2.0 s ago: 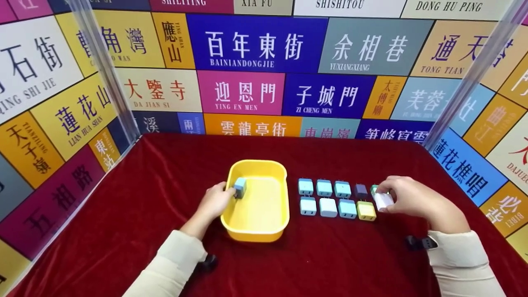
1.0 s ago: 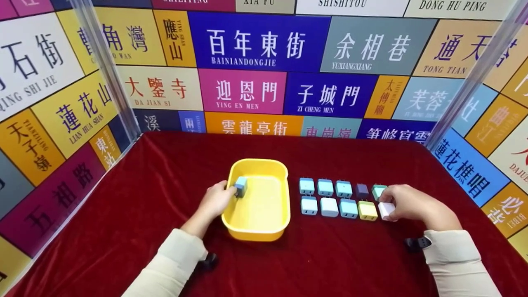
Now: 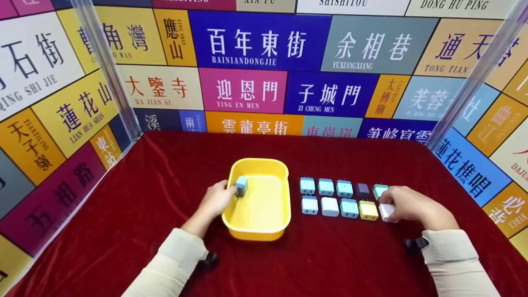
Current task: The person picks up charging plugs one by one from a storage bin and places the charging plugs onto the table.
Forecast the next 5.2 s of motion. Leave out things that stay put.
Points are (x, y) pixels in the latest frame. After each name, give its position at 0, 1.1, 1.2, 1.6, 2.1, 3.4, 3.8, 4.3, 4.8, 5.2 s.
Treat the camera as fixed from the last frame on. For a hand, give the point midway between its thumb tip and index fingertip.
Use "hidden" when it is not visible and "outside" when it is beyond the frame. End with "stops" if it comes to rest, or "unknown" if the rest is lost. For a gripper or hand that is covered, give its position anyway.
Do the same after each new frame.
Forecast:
right hand: (387, 210) (387, 211) (387, 211) (387, 210) (389, 207) (381, 196) (374, 195) (367, 198) (350, 200) (330, 192)

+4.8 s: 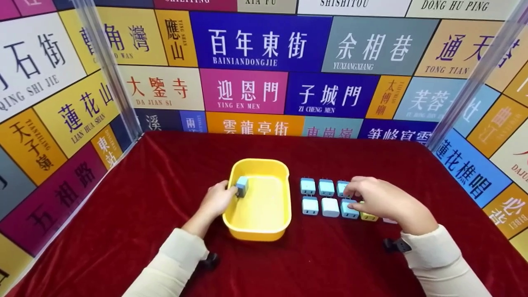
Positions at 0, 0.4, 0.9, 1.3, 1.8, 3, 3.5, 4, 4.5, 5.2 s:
light blue charging plug: (242, 186) (242, 186) (242, 186) (242, 186) (242, 186) (247, 198) (253, 208) (256, 208) (253, 209) (260, 204)
right hand: (351, 200) (330, 193) (290, 183) (262, 188) (250, 191) (253, 196) (255, 199) (256, 196) (260, 205) (264, 201)

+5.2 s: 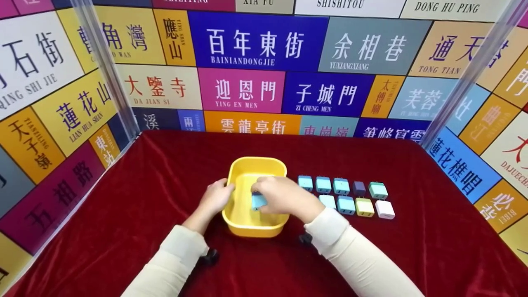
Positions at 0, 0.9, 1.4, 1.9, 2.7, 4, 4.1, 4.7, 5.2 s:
light blue charging plug: (259, 201) (297, 197) (310, 210) (311, 220) (310, 224) stops
right hand: (263, 198) (296, 193) (312, 205) (313, 214) (314, 219) stops

